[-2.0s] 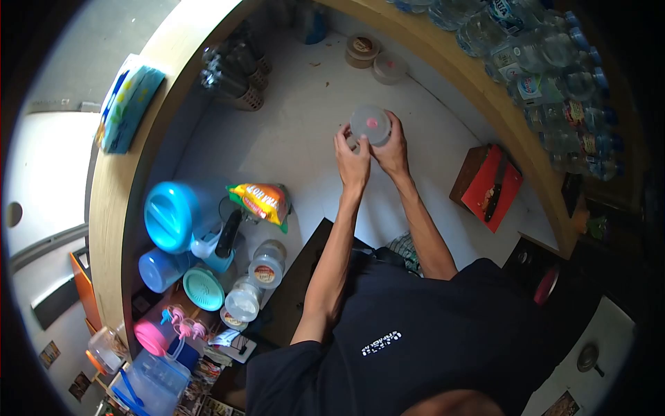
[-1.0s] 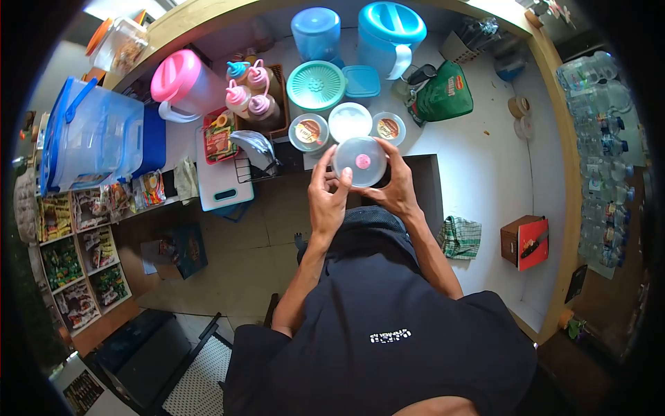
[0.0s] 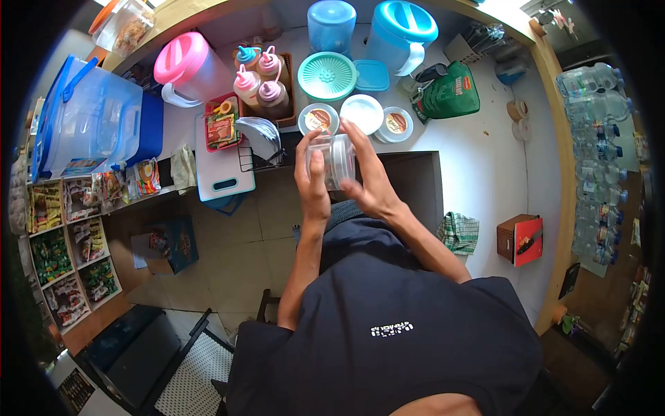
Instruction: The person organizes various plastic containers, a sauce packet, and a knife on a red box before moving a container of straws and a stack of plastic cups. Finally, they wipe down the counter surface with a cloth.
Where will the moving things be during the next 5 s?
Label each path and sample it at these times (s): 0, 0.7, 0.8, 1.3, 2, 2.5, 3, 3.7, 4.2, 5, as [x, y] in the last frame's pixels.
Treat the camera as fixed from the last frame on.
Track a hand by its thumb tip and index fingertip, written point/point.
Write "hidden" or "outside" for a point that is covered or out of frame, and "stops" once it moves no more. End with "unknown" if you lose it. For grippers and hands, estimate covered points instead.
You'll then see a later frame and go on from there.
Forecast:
clear round container with pink sticker: [332, 162] [351, 179] [350, 177] [320, 131] [318, 116] stops
clear round container with pink sticker: [522, 130] [522, 130] [522, 130] [522, 130] [522, 130] [522, 130] [522, 132] [521, 143] [490, 162] [403, 146]
left hand: [314, 151]/[318, 131] [324, 156]/[345, 144] [320, 159]/[338, 147] [297, 146]/[291, 127] [315, 159]/[314, 153] [442, 172]/[439, 172] [520, 130]/[512, 124] [524, 144]/[517, 130] [494, 152]/[479, 142] [406, 137]/[397, 123]
right hand: [338, 184]/[347, 123] [344, 209]/[345, 158] [347, 200]/[345, 152] [308, 156]/[311, 105] [340, 137]/[347, 100] [482, 173]/[488, 172] [517, 129]/[532, 139] [516, 139]/[530, 150] [482, 166]/[509, 148] [418, 141]/[417, 138]

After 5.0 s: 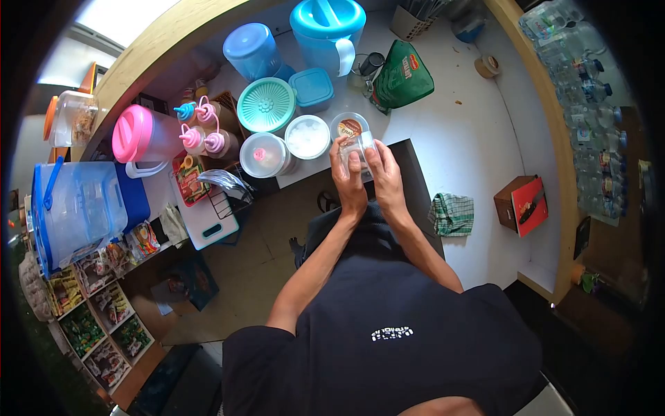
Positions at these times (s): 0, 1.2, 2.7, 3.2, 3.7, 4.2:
clear round container with pink sticker: [356, 158] [353, 126] stops
labeled round tub of tan food: [487, 66] [487, 66] [483, 124] [443, 134] [274, 90] [256, 96]
left hand: [351, 153]/[343, 136] [424, 138]/[429, 146] [489, 116]/[476, 104] [431, 169]/[420, 125] [287, 225]/[282, 204] [265, 235]/[265, 219]
right hand: [368, 151]/[372, 141] [462, 143]/[462, 143] [478, 118]/[498, 124] [428, 150]/[469, 120] [262, 113]/[290, 67] [255, 119]/[269, 75]

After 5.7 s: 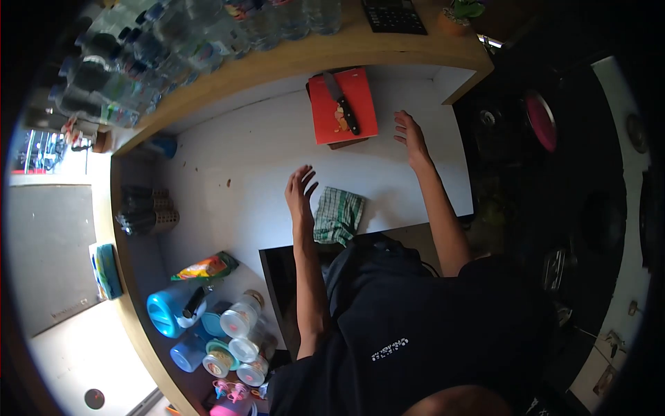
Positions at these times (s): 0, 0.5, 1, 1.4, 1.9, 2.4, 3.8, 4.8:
red-topped box with knife: [342, 106] [341, 108] [343, 109] [345, 117] [324, 142] [276, 242] outside outside
left hand: [295, 172]/[306, 166] [311, 118]/[322, 116] [315, 122]/[327, 121] [326, 132]/[329, 136] [315, 164]/[319, 160] [286, 266]/[280, 254] outside outside
right hand: [402, 111]/[397, 112] [368, 90]/[360, 95] [371, 90]/[353, 97] [373, 102]/[351, 111] [350, 121]/[335, 133] [290, 213]/[278, 221] outside outside/[264, 414]

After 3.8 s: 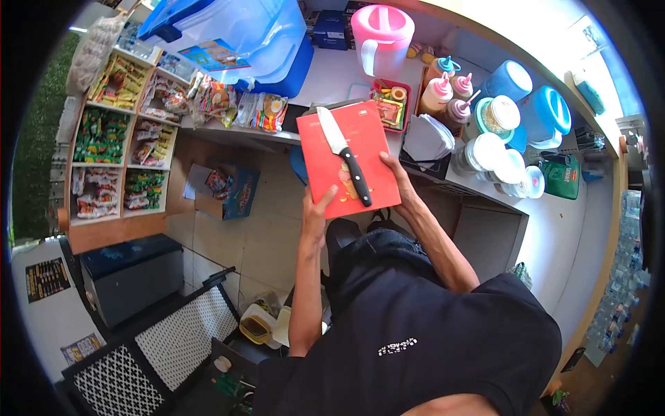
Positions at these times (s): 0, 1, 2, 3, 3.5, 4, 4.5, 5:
red-topped box with knife: [348, 159] [322, 65] [324, 75] stops
perforated holder of wrapped black straws: [578, 141] [578, 141] [578, 141] [578, 141] [578, 141] [578, 141] [577, 141] [584, 160]
left hand: [334, 185]/[331, 178] [305, 79]/[311, 80] [303, 130]/[315, 140] [482, 265]/[481, 266] [535, 237]/[535, 239] [556, 198]/[556, 198] [572, 189]/[571, 186] [576, 190]/[575, 187]
right hand: [381, 154]/[362, 149] [344, 64]/[338, 74] [377, 156]/[384, 151] [491, 323]/[490, 317] [527, 269]/[523, 263] [573, 181]/[574, 181] [577, 154]/[579, 151] [583, 173]/[582, 168]

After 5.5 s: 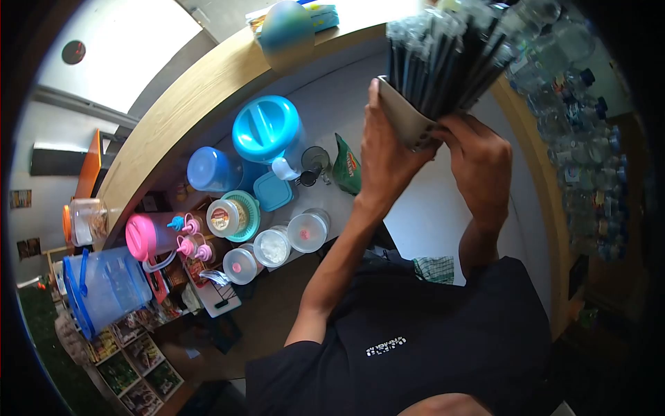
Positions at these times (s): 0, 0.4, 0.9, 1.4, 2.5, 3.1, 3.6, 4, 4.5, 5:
perforated holder of wrapped black straws: [436, 78] [424, 135] [429, 242] [389, 265] [182, 330] [186, 313] stops
left hand: [431, 141]/[375, 85] [433, 193]/[375, 150] [430, 274]/[395, 239] [386, 295]/[369, 265] [208, 332]/[202, 327] [211, 315]/[203, 306] [206, 304]/[196, 297] [205, 315]/[195, 310] [244, 323]/[247, 324] [391, 251]/[407, 242]
right hand: [442, 130]/[442, 119] [473, 211]/[484, 195] [421, 273]/[438, 264] [411, 280]/[419, 253] [218, 330]/[212, 305] [216, 319]/[218, 295] [212, 318]/[214, 292] [219, 322]/[222, 314] [285, 300]/[289, 311] [413, 194]/[412, 193]

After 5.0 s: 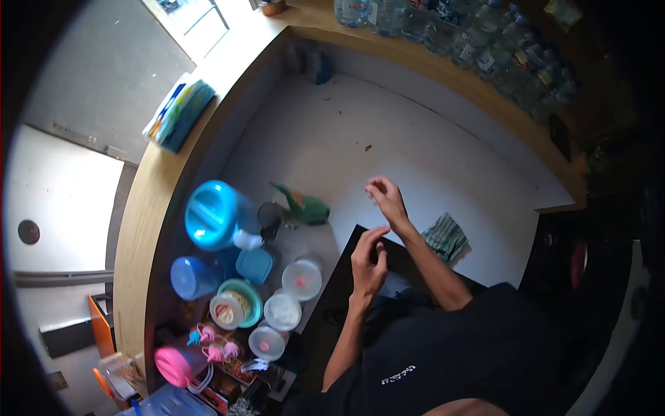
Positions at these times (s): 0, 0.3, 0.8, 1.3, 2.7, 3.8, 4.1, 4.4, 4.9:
stack of plastic cups in blue-printed sleeve: [321, 68] [321, 68] [316, 70] [361, 125] [249, 383] [242, 380] stops
left hand: [379, 247]/[386, 230] [374, 181]/[374, 168] [370, 177]/[369, 166] [379, 182]/[371, 162] [279, 406]/[262, 399] [270, 390]/[267, 375] [298, 371]/[304, 348] [345, 289]/[357, 267] [360, 169]/[371, 164]
right hand: [368, 187]/[367, 186] [332, 101]/[344, 90] [302, 60]/[315, 47] [351, 126]/[359, 105] [271, 403]/[251, 380] [251, 391]/[247, 387] [286, 362]/[286, 363] [339, 240]/[338, 242] [301, 76]/[315, 59]

